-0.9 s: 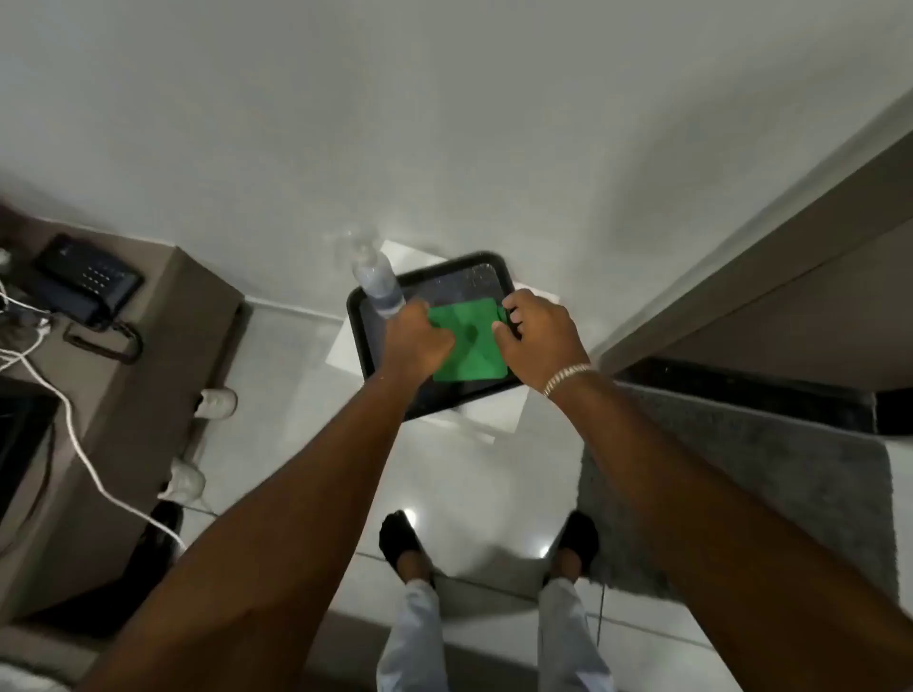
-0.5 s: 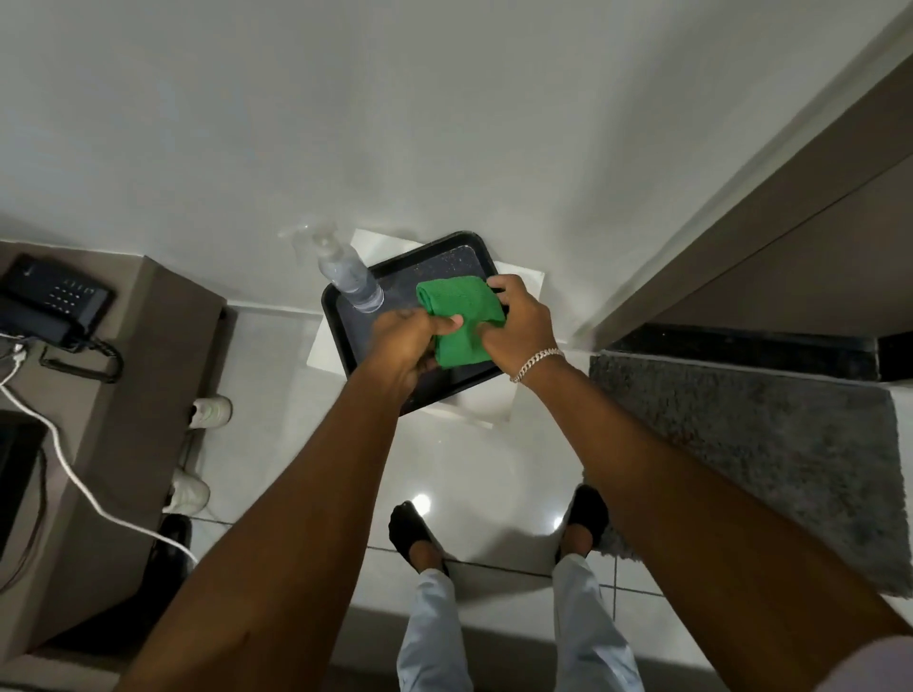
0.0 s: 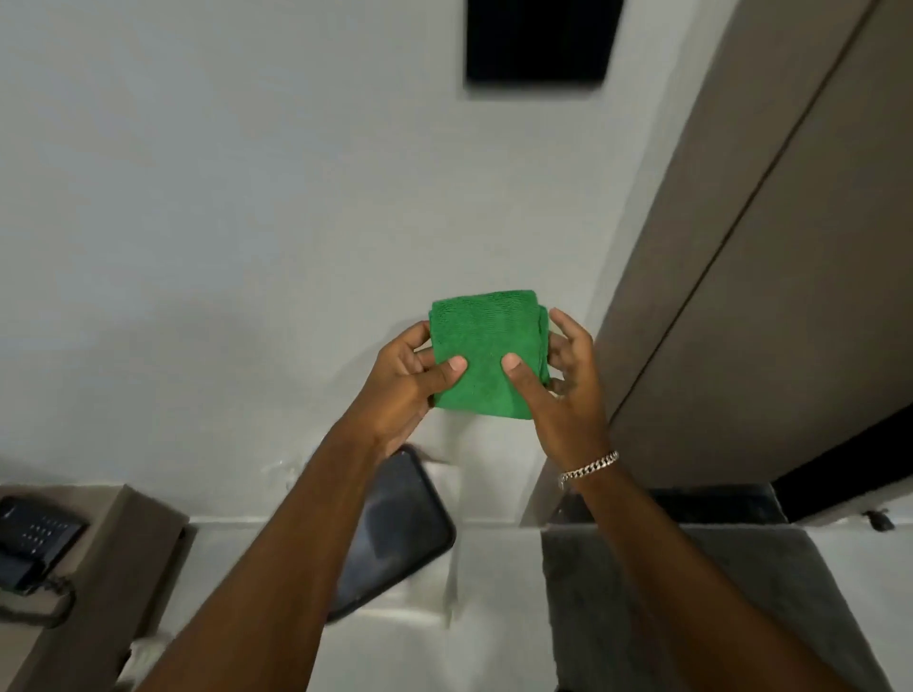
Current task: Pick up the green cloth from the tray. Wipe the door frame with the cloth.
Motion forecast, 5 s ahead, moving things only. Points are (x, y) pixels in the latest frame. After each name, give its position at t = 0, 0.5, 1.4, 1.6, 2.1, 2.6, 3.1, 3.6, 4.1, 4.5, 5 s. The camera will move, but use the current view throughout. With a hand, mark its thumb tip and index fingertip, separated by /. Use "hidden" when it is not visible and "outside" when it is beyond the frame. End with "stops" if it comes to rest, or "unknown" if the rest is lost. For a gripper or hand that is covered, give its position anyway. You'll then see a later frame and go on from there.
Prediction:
folded green cloth: (488, 352) outside outside outside outside outside hidden hidden hidden hidden hidden
left hand: (474, 356)/(473, 319) outside unknown
right hand: (519, 349)/(560, 306) outside outside outside outside unknown

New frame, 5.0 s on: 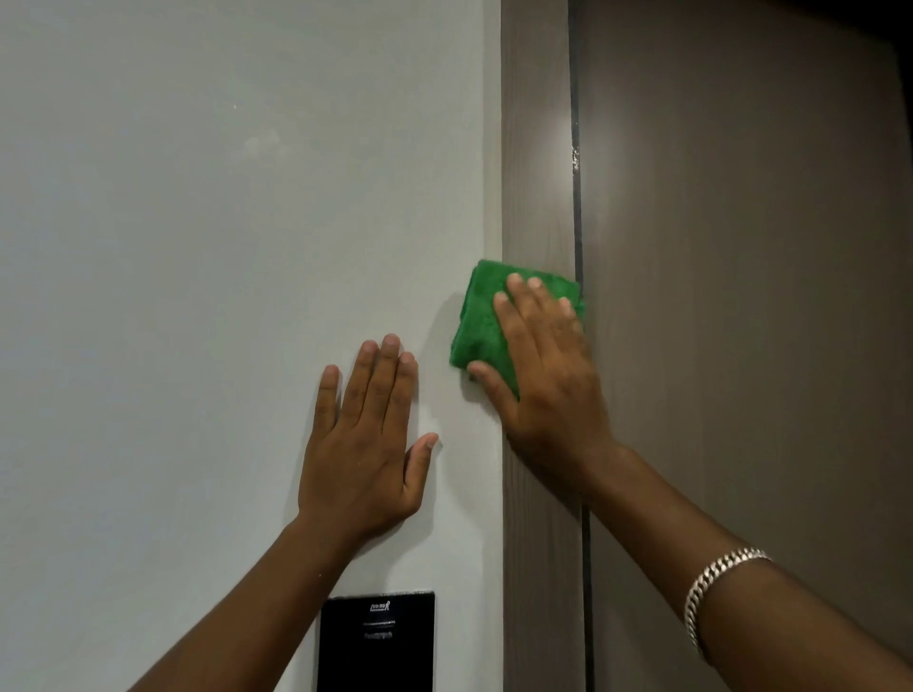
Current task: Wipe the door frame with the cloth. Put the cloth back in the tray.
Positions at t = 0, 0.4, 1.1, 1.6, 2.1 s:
folded green cloth: (514, 324) (524, 298) (540, 565) outside outside
left hand: (425, 434)/(399, 357) (425, 433)/(396, 357) (516, 568)/(502, 501) outside outside
right hand: (483, 369)/(512, 305) (496, 325)/(548, 259) (498, 616)/(528, 521) outside outside

